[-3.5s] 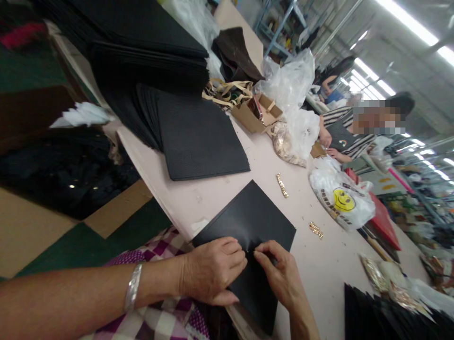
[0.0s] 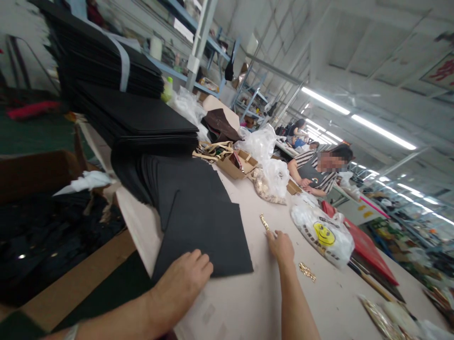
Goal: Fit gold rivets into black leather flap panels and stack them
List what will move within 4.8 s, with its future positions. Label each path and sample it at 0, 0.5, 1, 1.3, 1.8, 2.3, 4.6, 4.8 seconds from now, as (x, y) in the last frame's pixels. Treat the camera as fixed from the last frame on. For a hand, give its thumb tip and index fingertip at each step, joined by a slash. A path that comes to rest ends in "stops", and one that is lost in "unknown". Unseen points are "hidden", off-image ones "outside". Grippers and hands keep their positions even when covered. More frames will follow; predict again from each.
black leather flap panel: (206, 236) (206, 249) (210, 250) (210, 250) (210, 250) (210, 250) (239, 293) (235, 288)
strip of gold rivets: (266, 225) (255, 245) (224, 315) (210, 321) (187, 309) (157, 282) outside (238, 325)
left hand: (202, 276)/(205, 279) (233, 301)/(239, 272) (232, 315)/(237, 324) (218, 317)/(224, 312) (200, 315)/(212, 293) (181, 281)/(185, 290) outside/(240, 314) outside/(234, 329)
right hand: (271, 233)/(276, 233) (267, 246)/(268, 256) (240, 314)/(237, 298) (228, 312)/(228, 299) (206, 302)/(210, 293) (195, 278)/(198, 274) unknown

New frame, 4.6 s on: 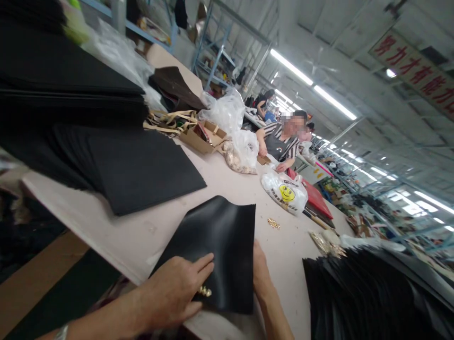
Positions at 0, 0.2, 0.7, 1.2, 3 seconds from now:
strip of gold rivets: (204, 291) (207, 278) (203, 283) (205, 283) (209, 280)
left hand: (195, 301)/(215, 268) (199, 311)/(211, 280) (200, 285)/(204, 284) (205, 289)/(204, 281) (206, 281)/(207, 281)

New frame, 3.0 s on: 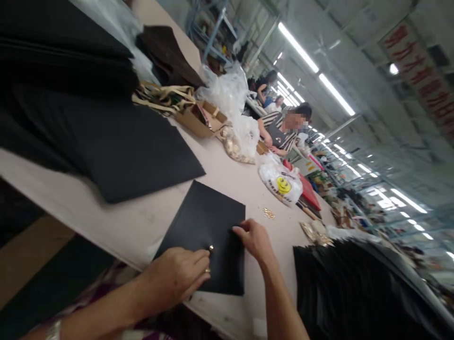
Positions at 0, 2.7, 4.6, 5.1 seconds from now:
black leather flap panel: (135, 144) (135, 144) (147, 227) (154, 228)
strip of gold rivets: (207, 271) (198, 276) hidden hidden
left hand: (204, 272)/(205, 272) (207, 282)/(211, 280) (101, 252)/(114, 238) unknown
right hand: (234, 228)/(239, 226) (253, 304)/(256, 267) (138, 219)/(149, 216) (137, 217)/(147, 217)

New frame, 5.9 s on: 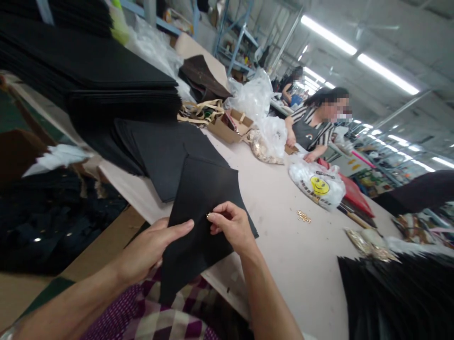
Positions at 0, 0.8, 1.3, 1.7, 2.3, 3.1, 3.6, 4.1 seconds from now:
black leather flap panel: (202, 222) (230, 234) (223, 252) (233, 244) (263, 244) (249, 243) (243, 243) (247, 243)
small gold rivet: (208, 216) (235, 232) (242, 238) (240, 242) hidden hidden hidden hidden
left hand: (199, 224)/(192, 233) (219, 237)/(217, 252) (213, 238)/(220, 258) (220, 250)/(221, 259) (225, 260)/(256, 245) unknown
right hand: (207, 214)/(212, 214) (237, 232)/(237, 232) (241, 241)/(241, 243) (239, 243)/(243, 246) unknown

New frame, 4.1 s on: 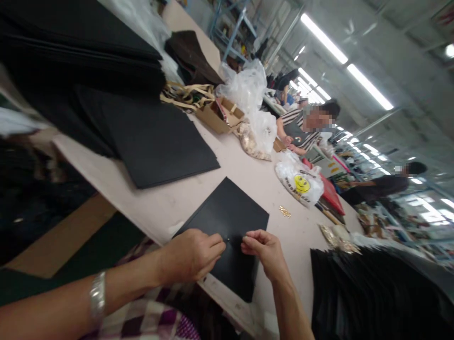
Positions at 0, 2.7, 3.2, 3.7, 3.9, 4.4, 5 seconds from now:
black leather flap panel: (227, 236) (380, 222) hidden hidden hidden hidden hidden
strip of gold rivets: hidden hidden hidden (231, 265) (224, 260) (187, 232) (141, 198)
right hand: (243, 238)/(246, 237) outside unknown

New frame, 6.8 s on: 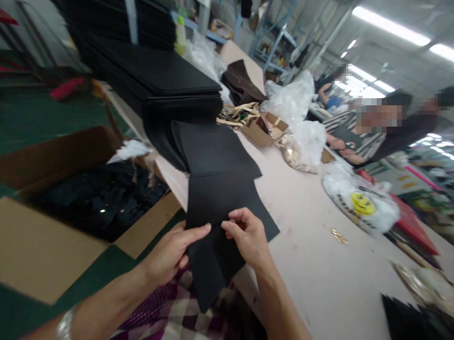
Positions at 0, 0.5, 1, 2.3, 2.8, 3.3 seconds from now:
black leather flap panel: (223, 231) (275, 236) (285, 259) (287, 261) (286, 260) (287, 256)
left hand: (215, 226)/(207, 242) (287, 253)/(280, 269) (263, 277)/(291, 267) (282, 292)/(278, 283) stops
right hand: (225, 222)/(230, 219) (288, 240)/(289, 242) (321, 254)/(318, 246) (300, 264)/(295, 264) (290, 265)/(284, 268) (287, 262)/(289, 266)

